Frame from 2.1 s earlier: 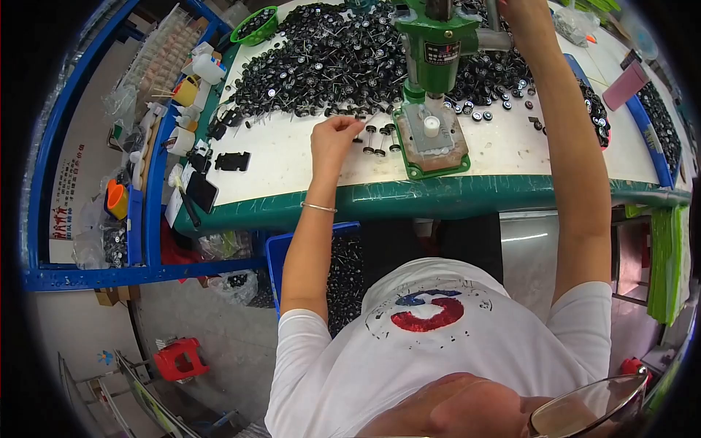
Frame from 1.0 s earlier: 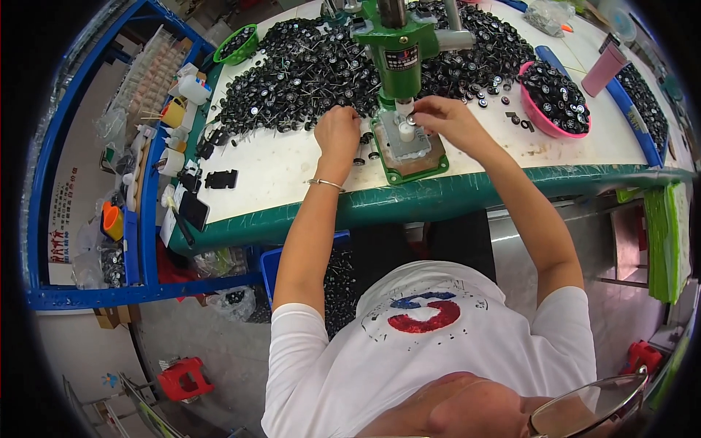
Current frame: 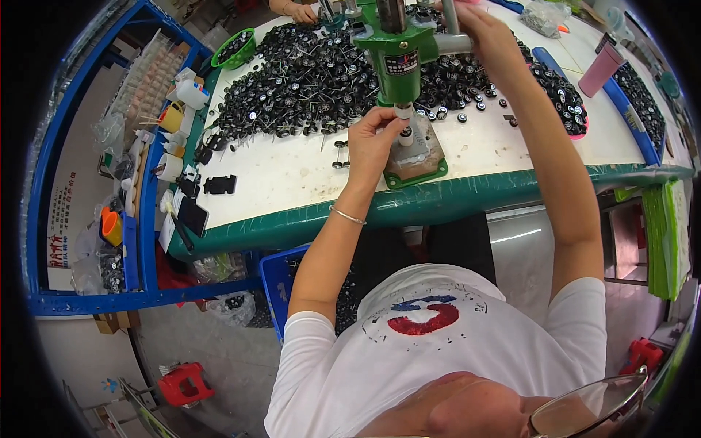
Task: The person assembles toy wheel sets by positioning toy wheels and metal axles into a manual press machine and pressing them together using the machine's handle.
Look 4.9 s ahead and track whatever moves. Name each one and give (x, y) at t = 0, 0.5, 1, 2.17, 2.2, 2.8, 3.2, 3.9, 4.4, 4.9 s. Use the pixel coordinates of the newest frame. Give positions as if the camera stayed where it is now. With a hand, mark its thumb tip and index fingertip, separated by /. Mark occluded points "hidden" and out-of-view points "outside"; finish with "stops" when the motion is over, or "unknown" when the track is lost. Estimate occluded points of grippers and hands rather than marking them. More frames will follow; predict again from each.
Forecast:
metal press handle: (450, 16) (450, 25) (468, 30) (452, 15) (452, 16) (454, 19) (454, 19) (454, 19) (454, 19) (446, 15)
metal axle with wheel: (402, 122) (403, 123) (409, 124) (371, 124) (366, 125) (337, 152) (337, 152) hidden hidden hidden
black toy wheel: hidden hidden hidden hidden hidden (466, 117) (461, 121) (408, 128) (405, 130) (406, 134)
metal axle with wheel: hidden hidden hidden hidden hidden hidden (308, 140) (383, 119) (392, 116) (400, 124)
left hand: (405, 121)/(404, 115) (403, 124)/(403, 118) (406, 126)/(406, 120) (371, 116)/(370, 113) (363, 117)/(362, 115) (324, 136)/(316, 133) (322, 137)/(320, 137) (382, 126)/(381, 122) (392, 123)/(389, 118) (404, 122)/(402, 116)
right hand: (460, 7)/(442, 7) outside outside outside outside (460, 91)/(460, 83) (462, 121)/(461, 114) (408, 135)/(402, 123) (405, 142)/(402, 121) outside

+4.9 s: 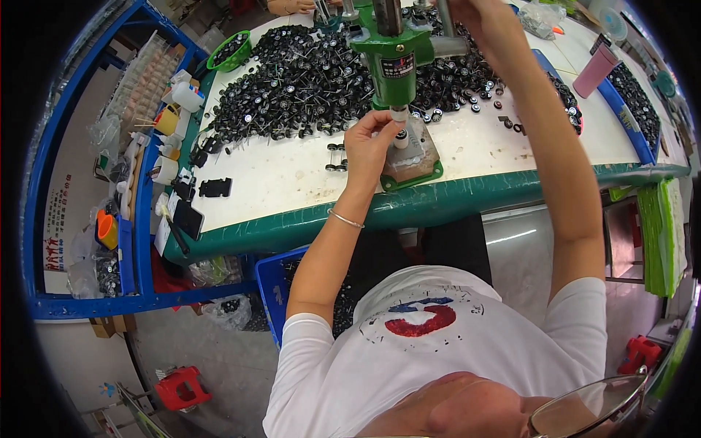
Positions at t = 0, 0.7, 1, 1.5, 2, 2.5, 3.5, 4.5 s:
metal press handle: (445, 16) (464, 28) (483, 31) (450, 19) stops
metal axle with wheel: (398, 125) (400, 128) (403, 128) (393, 129) (326, 154) (335, 157) hidden hidden
black toy wheel: hidden hidden hidden hidden hidden (446, 118) (404, 125) (405, 134)
metal axle with wheel: hidden hidden hidden hidden hidden (328, 127) (374, 126) (402, 123)
left hand: (402, 123)/(400, 117) (401, 128)/(400, 122) (404, 129)/(403, 124) (398, 124)/(396, 120) (327, 149)/(319, 155) (335, 131)/(330, 126) (377, 135)/(375, 119) (408, 124)/(409, 117)
right hand: outside outside outside/(545, 8) outside (460, 49)/(454, 51) (445, 124)/(443, 117) (407, 126)/(403, 118) (460, 45)/(450, 45)

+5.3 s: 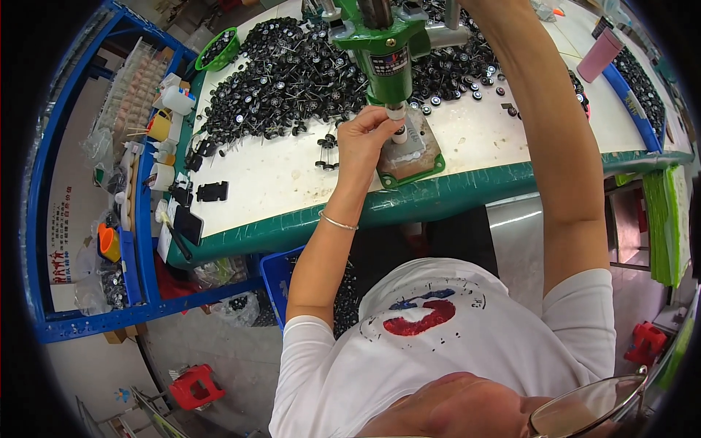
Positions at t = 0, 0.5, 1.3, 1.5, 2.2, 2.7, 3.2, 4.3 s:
metal press handle: (451, 13) (462, 21) (444, 4) (438, 6) stops
bunch of assembled wheel sets: (328, 153) (328, 153) (349, 149) (352, 148) (350, 156) (299, 195) hidden hidden
left hand: (399, 125)/(402, 117) (400, 128)/(399, 120) (357, 149)/(339, 132) (364, 154)/(353, 137) (358, 163)/(350, 147) (304, 186)/(287, 173) (294, 280)/(274, 258) (335, 122)/(315, 109)

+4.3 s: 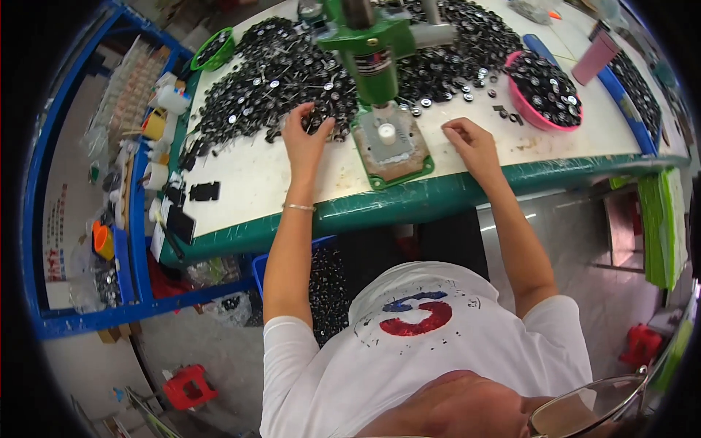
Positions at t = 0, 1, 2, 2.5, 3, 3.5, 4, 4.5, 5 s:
black toy wheel: hidden hidden (439, 89) (363, 189) hidden hidden hidden hidden hidden
black toy wheel: hidden hidden hidden hidden (454, 92) (395, 155) hidden hidden hidden
left hand: (331, 121)/(313, 107) (350, 131)/(327, 114) (325, 168)/(316, 155) (386, 166)/(387, 157) (321, 135)/(318, 129) (325, 138)/(318, 130) (317, 136)/(310, 124) (332, 134)/(314, 120) (327, 135)/(313, 123)
right hand: (447, 131)/(446, 128) (434, 105)/(435, 99) (434, 92)/(436, 88) (396, 190)/(394, 178) (450, 89)/(452, 84) (402, 143)/(398, 147) (372, 176)/(360, 161) (473, 95)/(485, 80) (423, 115)/(426, 101)

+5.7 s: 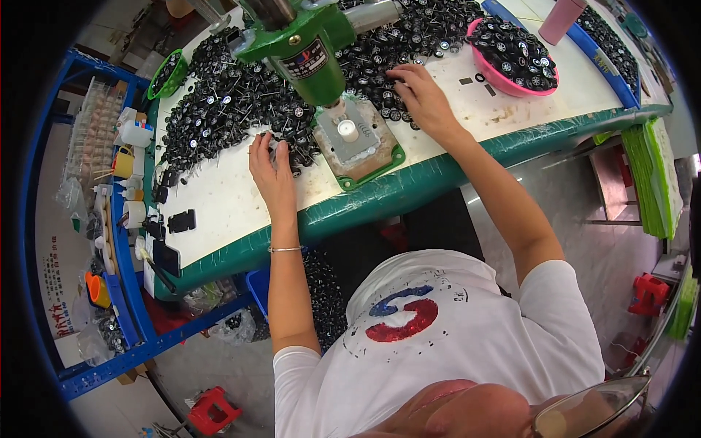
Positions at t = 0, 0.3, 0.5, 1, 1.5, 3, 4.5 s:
pink basket of wheels: (513, 56) (513, 56) (513, 56) (513, 56) (513, 56) (513, 56) (497, 56)
left hand: (284, 144)/(270, 135) (280, 145)/(276, 136) (276, 149)/(275, 140) (285, 171)/(285, 156) (367, 163)/(366, 141) (403, 164)/(401, 143) (419, 64)/(414, 57)
right hand: (396, 89)/(391, 76) (415, 97)/(411, 83) (413, 93)/(409, 82) (412, 93)/(408, 84) (403, 104)/(398, 94) (559, 61)/(567, 48) (522, 68)/(539, 55)

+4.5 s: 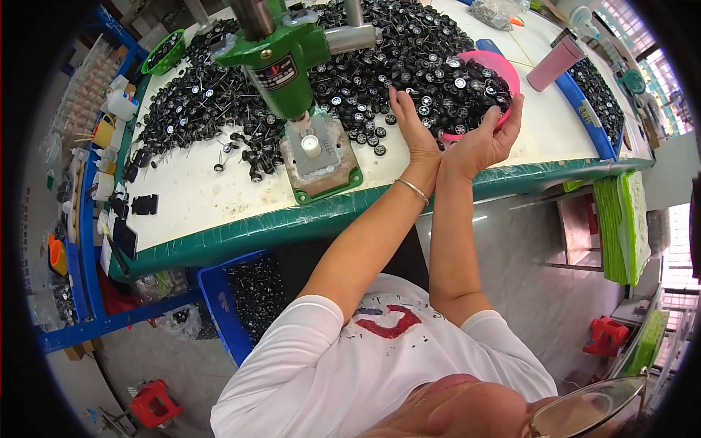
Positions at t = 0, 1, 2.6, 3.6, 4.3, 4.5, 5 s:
left hand: (395, 92)/(394, 84) (443, 165)/(450, 148) (419, 198)/(412, 157) (374, 226)/(377, 199) (261, 133)/(245, 119) (205, 123)/(194, 117) (202, 112)/(191, 106)
right hand: (495, 108)/(516, 97) (515, 124)/(524, 122) (413, 131)/(436, 103) (374, 153)/(368, 125) (373, 184)/(360, 143) (379, 183)/(369, 146) (375, 183)/(368, 151)

